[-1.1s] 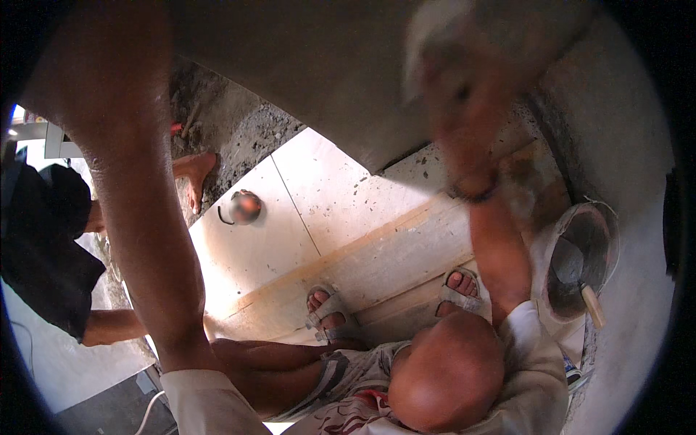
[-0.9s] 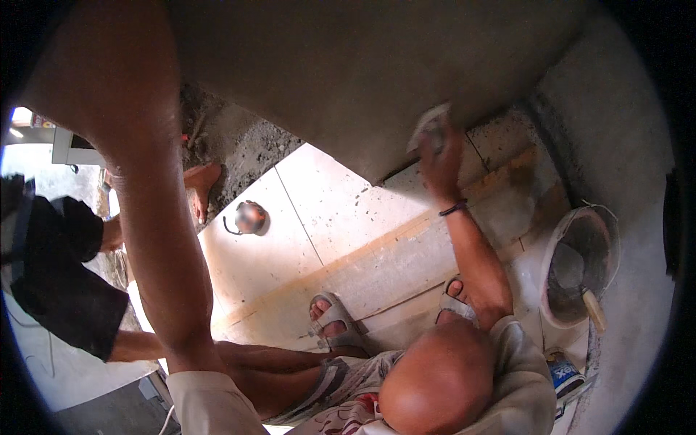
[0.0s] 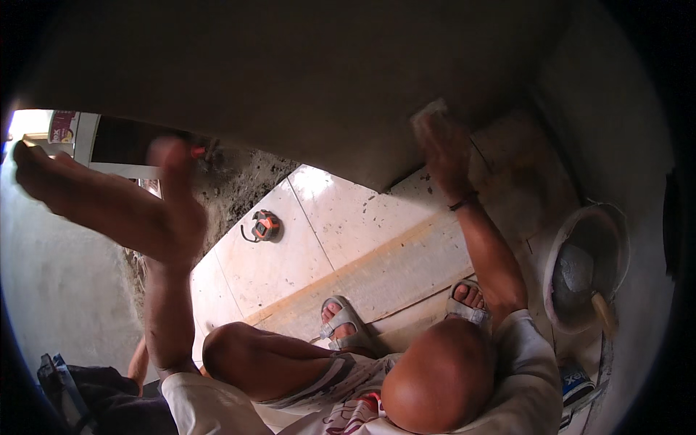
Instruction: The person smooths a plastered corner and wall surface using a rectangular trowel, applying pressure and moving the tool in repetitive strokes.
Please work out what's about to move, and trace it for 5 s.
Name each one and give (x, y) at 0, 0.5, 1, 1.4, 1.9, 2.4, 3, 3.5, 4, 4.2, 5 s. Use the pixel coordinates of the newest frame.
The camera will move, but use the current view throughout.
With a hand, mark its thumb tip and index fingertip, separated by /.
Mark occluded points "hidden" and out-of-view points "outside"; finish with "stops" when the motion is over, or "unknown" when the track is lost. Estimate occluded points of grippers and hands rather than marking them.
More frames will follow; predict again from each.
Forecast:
small pale rectangular smoothing pad: (431, 119) (429, 119) (429, 117) (414, 121) (407, 122) (366, 122) (375, 143) (382, 131) (395, 118) (402, 113) (336, 97)
left hand: (191, 142)/(69, 125) (298, 199)/(319, 151) (277, 198)/(295, 157) (282, 196)/(299, 154) (289, 191)/(309, 140) (295, 165)/(321, 108) (302, 164)/(330, 103) (285, 165)/(299, 96) (295, 187)/(305, 126) (293, 208)/(298, 149) (305, 190)/(303, 127)
right hand: (422, 137)/(419, 114) (428, 134)/(419, 115) (420, 134)/(416, 114) (409, 137)/(400, 116) (399, 141)/(403, 116) (363, 151)/(370, 128) (370, 162)/(376, 137) (378, 150)/(386, 123) (381, 91)/(383, 49) (403, 129)/(405, 100) (365, 120)/(340, 93)

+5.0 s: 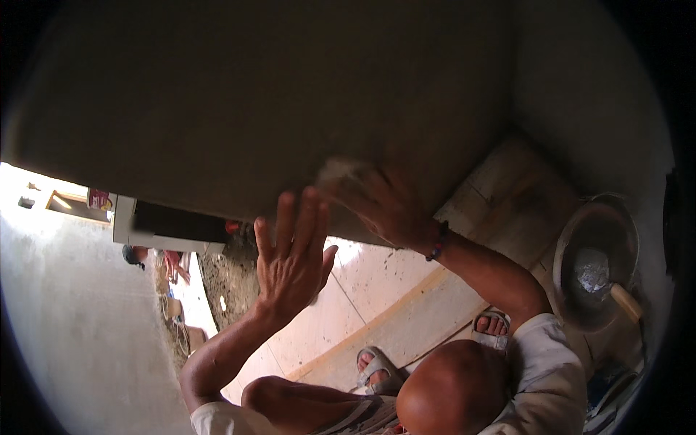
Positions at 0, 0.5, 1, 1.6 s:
small pale rectangular smoothing pad: (343, 177) (468, 103) (476, 98) (426, 37)
left hand: (330, 253)/(320, 205) (375, 162)/(389, 99) (398, 75)/(410, 10) (349, 139)/(364, 67)
right hand: (368, 192)/(344, 174) (470, 92)/(475, 72) (473, 97)/(475, 78) (432, 42)/(422, 10)

